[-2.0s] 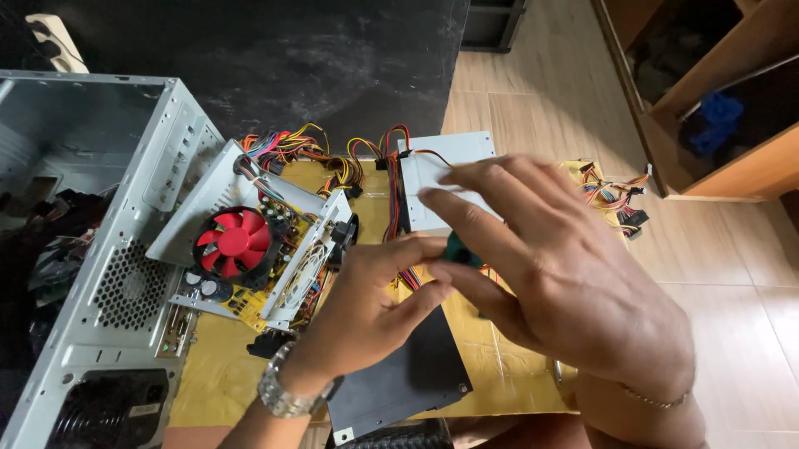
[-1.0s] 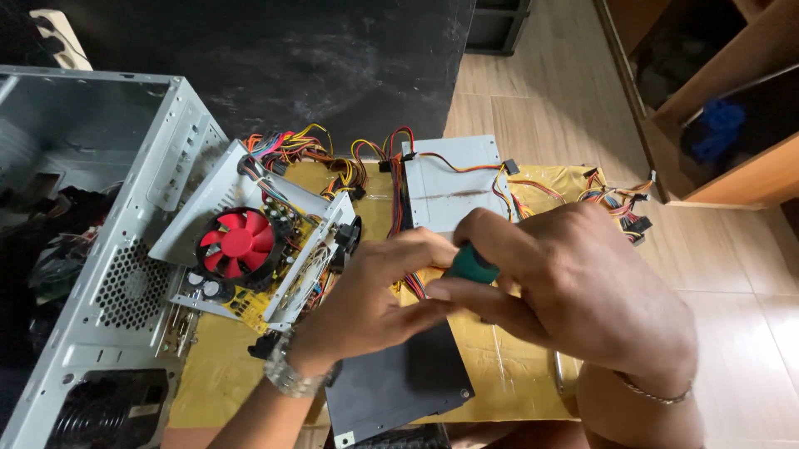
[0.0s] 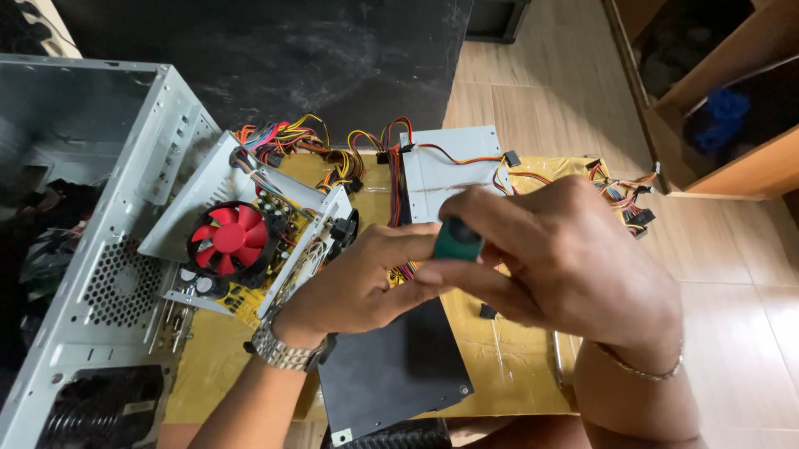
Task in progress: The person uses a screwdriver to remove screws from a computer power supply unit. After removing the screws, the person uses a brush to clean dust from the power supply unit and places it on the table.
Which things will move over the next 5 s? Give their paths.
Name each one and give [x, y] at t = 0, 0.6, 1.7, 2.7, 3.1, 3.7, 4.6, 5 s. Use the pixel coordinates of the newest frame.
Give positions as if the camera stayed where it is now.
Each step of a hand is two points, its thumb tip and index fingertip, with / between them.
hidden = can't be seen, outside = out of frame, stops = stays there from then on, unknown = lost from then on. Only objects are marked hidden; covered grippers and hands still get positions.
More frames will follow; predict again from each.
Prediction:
green-handled screwdriver: [456, 242] [458, 251] [657, 399] [644, 329] [621, 309] [633, 344] [670, 430] outside
black power supply unit: [391, 359] [391, 359] [388, 359] [404, 343] [402, 344] [395, 354] stops
left hand: [453, 282]/[447, 285] [444, 311]/[451, 275] [401, 413]/[363, 353] [407, 397]/[373, 344] [407, 401]/[371, 344] [400, 427]/[364, 351] [524, 429]/[524, 377] outside/[482, 444]
right hand: [432, 278]/[467, 234] [428, 292]/[500, 249] [726, 417]/[751, 399] [646, 324]/[707, 336] [613, 305]/[673, 308] [643, 337]/[705, 345] [721, 429]/[744, 407] outside

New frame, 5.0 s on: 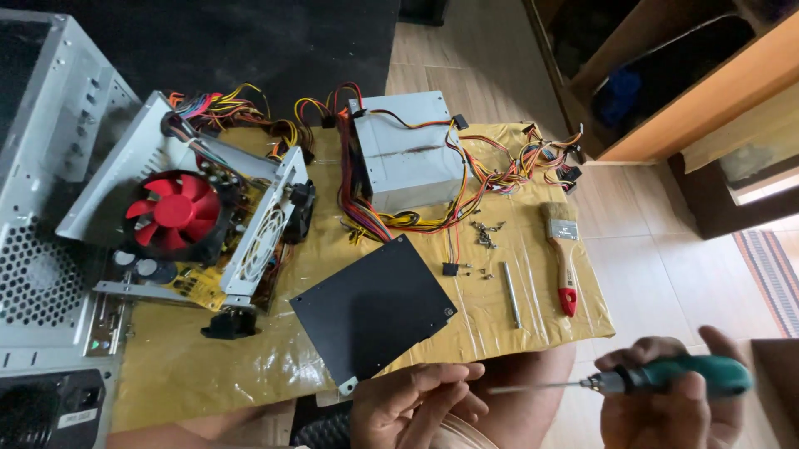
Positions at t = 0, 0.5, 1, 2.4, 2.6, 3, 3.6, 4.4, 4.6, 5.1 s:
green-handled screwdriver: [630, 379] [582, 396] [568, 407] [550, 402] [506, 395] [496, 392] [432, 417] [500, 413] [439, 422] [446, 421]
black power supply unit: [372, 308] [372, 308] [372, 308] [365, 311] [363, 311] [363, 311] [359, 312] [357, 317] [354, 318] [350, 314]
left hand: [455, 384]/[467, 370] [402, 416]/[395, 385] [389, 398]/[388, 390] [337, 384]/[331, 349] [335, 379]/[329, 350] [336, 380]/[330, 356] [331, 384]/[329, 357] [335, 388]/[330, 364] [332, 389]/[325, 365] [332, 387]/[324, 361]
right hand: [688, 379]/[708, 334] [641, 403]/[685, 346] [637, 361]/[571, 389] [575, 376]/[536, 376] [547, 391]/[513, 377] [538, 392]/[498, 373] [464, 448]/[437, 395] [565, 441]/[510, 400] [482, 377]/[472, 391] [514, 421]/[501, 395]

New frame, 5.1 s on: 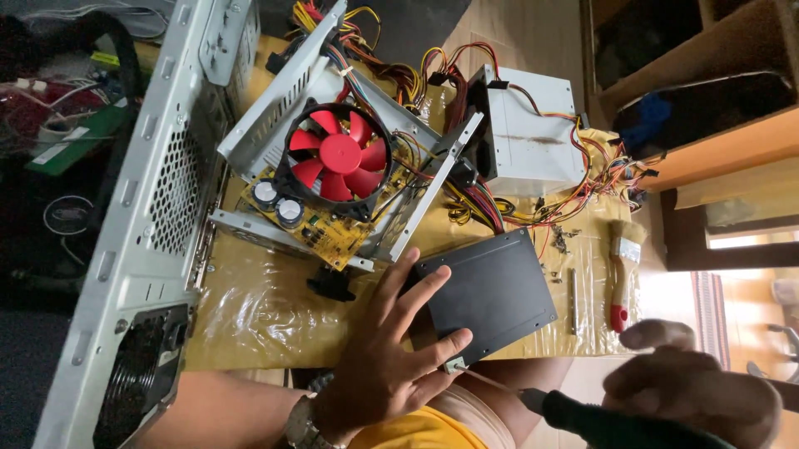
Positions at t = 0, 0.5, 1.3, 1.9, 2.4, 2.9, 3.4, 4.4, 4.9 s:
green-handled screwdriver: [581, 418] [595, 420] [627, 446] [617, 402] [632, 398] [643, 432] [623, 406] [674, 437] [666, 441]
left hand: [457, 362]/[466, 338] [472, 378]/[467, 342] outside/[599, 400] [578, 412]/[592, 359] [558, 408]/[575, 365] [563, 410]/[581, 379] [570, 402]/[584, 371] [565, 415]/[578, 371] [597, 445]/[632, 393]
right hand: [667, 434]/[661, 408] [686, 447]/[684, 413] outside [581, 442]/[668, 372] outside/[719, 395] outside/[700, 426] [568, 443]/[673, 393] outside/[710, 422] [577, 438]/[682, 405]

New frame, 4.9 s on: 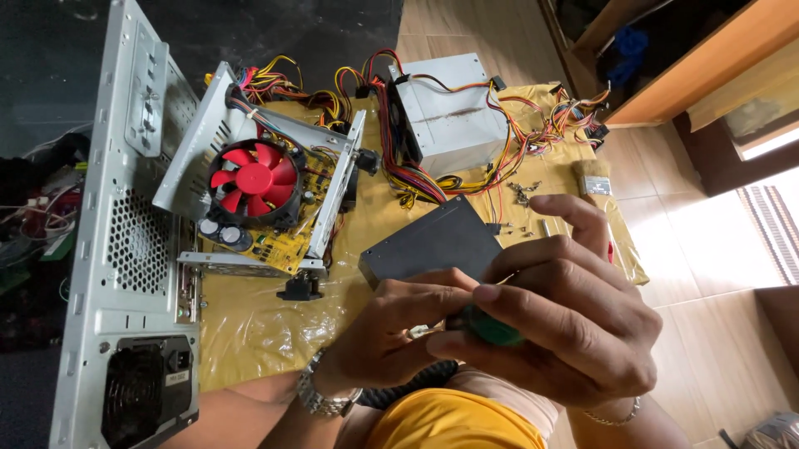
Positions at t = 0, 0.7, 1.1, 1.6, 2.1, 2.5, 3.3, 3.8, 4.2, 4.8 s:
green-handled screwdriver: [489, 324] [545, 298] [522, 293] [613, 275] [724, 240] [653, 192] [611, 175] [615, 175] [613, 182] [617, 191]
black power supply unit: [436, 253] [440, 263] [426, 283] [419, 283] [438, 263] [436, 267] [433, 271] [434, 270] [436, 267] [453, 253]
left hand: [451, 345]/[494, 301] [458, 342]/[386, 262] [453, 362]/[371, 295] [436, 337]/[394, 317] [488, 315]/[453, 295] [479, 315]/[448, 297] [436, 326]/[433, 314] [441, 330]/[435, 312] [447, 340]/[435, 308] [495, 327]/[452, 294]
right hand: [435, 344]/[481, 290] [510, 293]/[530, 261] [492, 295]/[503, 252] [585, 276]/[591, 236] [749, 251]/[752, 204] [649, 196]/[706, 183] [597, 180]/[643, 162] [598, 180]/[644, 159] [600, 184]/[645, 160] [614, 184]/[658, 164]

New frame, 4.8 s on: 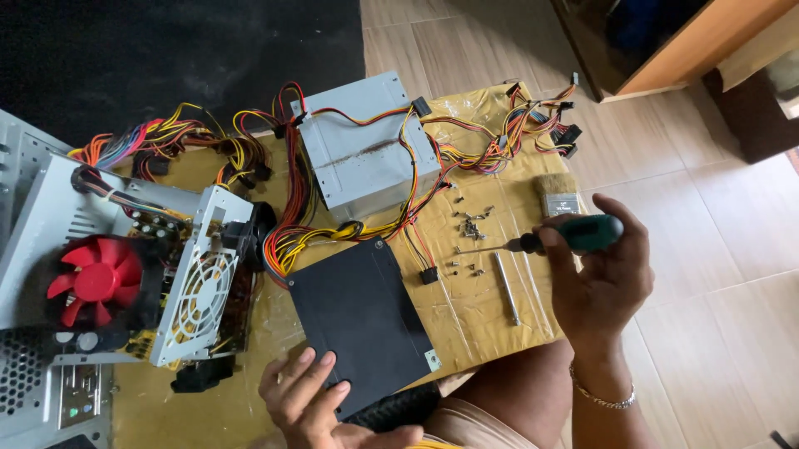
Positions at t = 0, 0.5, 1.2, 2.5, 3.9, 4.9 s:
green-handled screwdriver: [549, 238] [564, 256] [571, 266] [535, 387] [493, 430] [429, 427]
black power supply unit: [360, 324] [356, 323] [356, 323] [356, 323] [356, 323] [334, 336]
small metal screw: [457, 251] hidden hidden hidden [322, 439] [304, 425]
left hand: [399, 421]/[343, 387] [440, 265]/[443, 282] [425, 257]/[438, 268] [337, 437]/[344, 416] [337, 440]/[328, 416] [305, 441]/[299, 420]
right hand: [546, 230]/[596, 203] [554, 252]/[604, 226] [570, 263]/[617, 240] [600, 405]/[621, 333] outside/[610, 372] outside/[510, 399]

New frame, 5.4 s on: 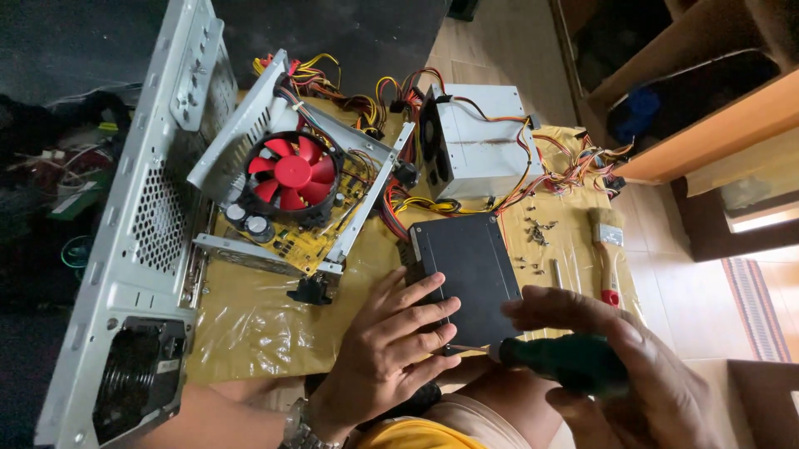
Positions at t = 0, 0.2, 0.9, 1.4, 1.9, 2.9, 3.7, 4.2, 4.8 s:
green-handled screwdriver: [549, 358] [541, 347] [563, 353] [565, 342] [572, 337] [573, 348] [564, 349] [592, 334] [622, 329]
black power supply unit: [467, 281] [467, 281] [488, 277] [488, 277] [488, 277] [488, 277] [488, 277] [488, 277] [488, 287]
left hand: [461, 356]/[455, 337] [461, 358]/[456, 339] [537, 365]/[523, 333] [525, 354]/[534, 317] [531, 364]/[542, 330] [525, 367]/[545, 312] [513, 357]/[530, 323] [528, 409]/[529, 299] [493, 373]/[531, 241]
right hand: [562, 402]/[608, 324] [547, 397]/[597, 312] [564, 404]/[577, 318] [521, 363]/[596, 312] [537, 366]/[600, 306] [539, 378]/[579, 320] [525, 376]/[572, 315] [592, 360]/[650, 306] [622, 339]/[675, 362]

